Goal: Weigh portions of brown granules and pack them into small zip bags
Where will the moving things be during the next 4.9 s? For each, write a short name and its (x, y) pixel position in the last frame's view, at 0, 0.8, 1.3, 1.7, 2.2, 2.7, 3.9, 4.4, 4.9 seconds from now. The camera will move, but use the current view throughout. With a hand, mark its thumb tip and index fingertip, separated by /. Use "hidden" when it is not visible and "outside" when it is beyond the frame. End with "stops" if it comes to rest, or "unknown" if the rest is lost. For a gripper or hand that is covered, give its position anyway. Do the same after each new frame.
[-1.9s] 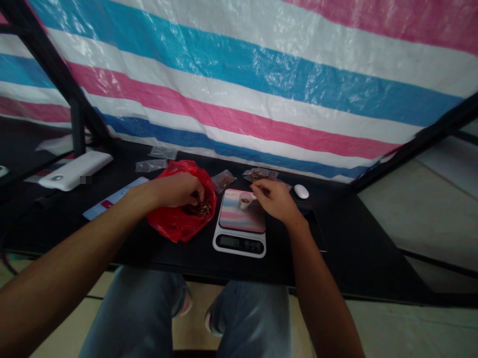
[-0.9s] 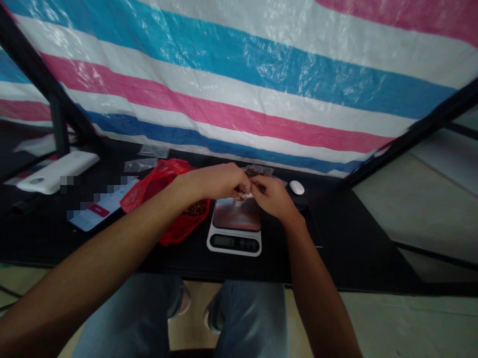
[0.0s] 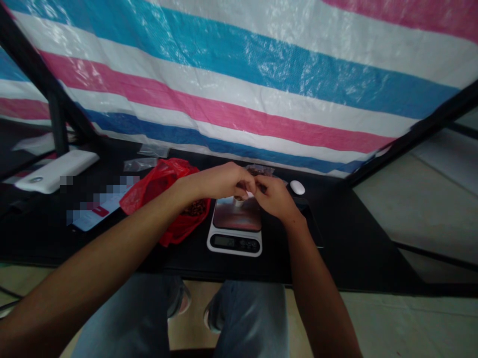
left hand: (244, 196)/(252, 197) (197, 212)/(207, 206) (195, 202)/(202, 207) (206, 191)/(214, 194) (240, 191)/(246, 199) (240, 196)/(248, 199) (230, 187)/(235, 191) (206, 225)/(210, 229) (187, 233)/(191, 232)

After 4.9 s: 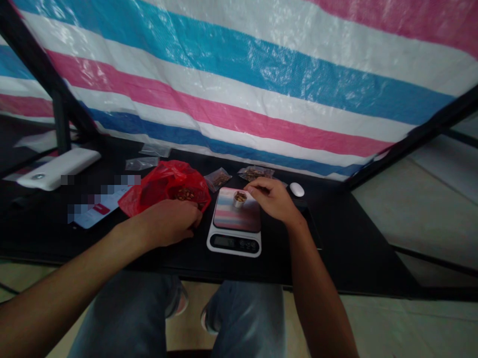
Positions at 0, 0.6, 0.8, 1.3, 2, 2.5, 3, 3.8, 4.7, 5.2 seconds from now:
left hand: (188, 232)/(192, 232) (241, 190)/(247, 195) (240, 188)/(245, 192) (185, 202)/(194, 205) (201, 203)/(206, 209) (200, 206)/(202, 211) (197, 208)/(205, 211) (194, 202)/(202, 208) (184, 202)/(190, 207) (236, 191)/(242, 195)

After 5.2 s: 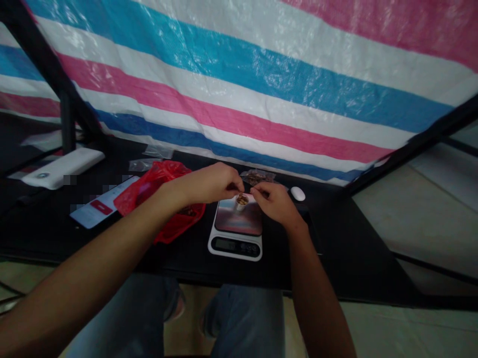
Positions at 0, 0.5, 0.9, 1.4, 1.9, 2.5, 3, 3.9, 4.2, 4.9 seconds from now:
left hand: (238, 194)/(244, 198) (243, 199)/(247, 205) (239, 193)/(247, 194) (230, 203)/(233, 206) (238, 189)/(239, 192) (186, 213)/(195, 214) (185, 204)/(188, 209) (244, 197)/(249, 198) (223, 193)/(226, 197) (187, 205)/(190, 211)

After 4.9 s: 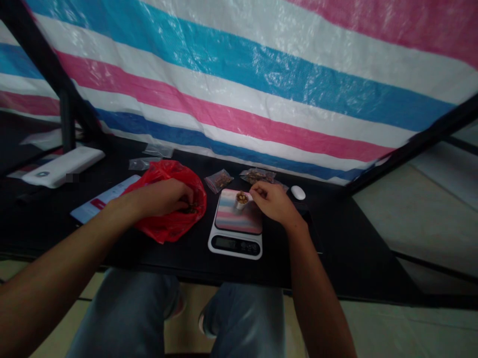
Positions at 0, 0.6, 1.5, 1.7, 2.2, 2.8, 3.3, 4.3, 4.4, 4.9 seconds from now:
small clear zip bag of brown granules: (219, 181) (219, 181) hidden hidden hidden (221, 179) (220, 178) (211, 169) (213, 170) (219, 171)
left hand: (187, 204)/(190, 210) (198, 197)/(201, 203) (242, 191)/(251, 199) (243, 193)/(253, 201) (242, 186)/(251, 190) (219, 190)/(213, 177) (215, 188)/(213, 179) (208, 163)/(211, 153) (209, 163)/(213, 154) (220, 163)/(221, 152)
right hand: (253, 192)/(250, 198) (252, 192)/(250, 197) (253, 191)/(251, 197) (252, 191)/(251, 197) (251, 206)/(247, 206) (247, 194)/(245, 197) (251, 189)/(247, 192) (248, 192)/(245, 189) (247, 194)/(243, 189) (240, 208)/(240, 192)

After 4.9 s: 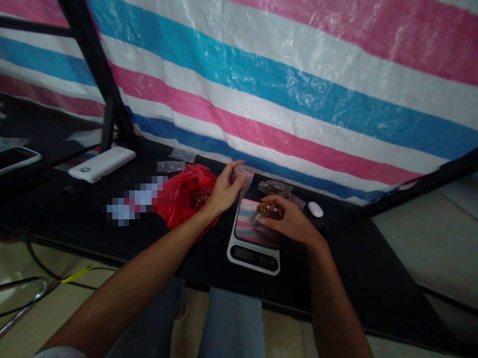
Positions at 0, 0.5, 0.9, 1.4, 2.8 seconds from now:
small clear zip bag of brown granules: (243, 181) (247, 201) stops
left hand: (245, 173)/(244, 163) (250, 209)/(258, 188) (254, 212)/(260, 190) (255, 213)/(260, 193) (258, 212)/(261, 191)
right hand: (260, 220)/(260, 204) (263, 212)/(262, 200) (262, 212)/(263, 196) (259, 213)/(256, 200) (259, 204)/(260, 192)

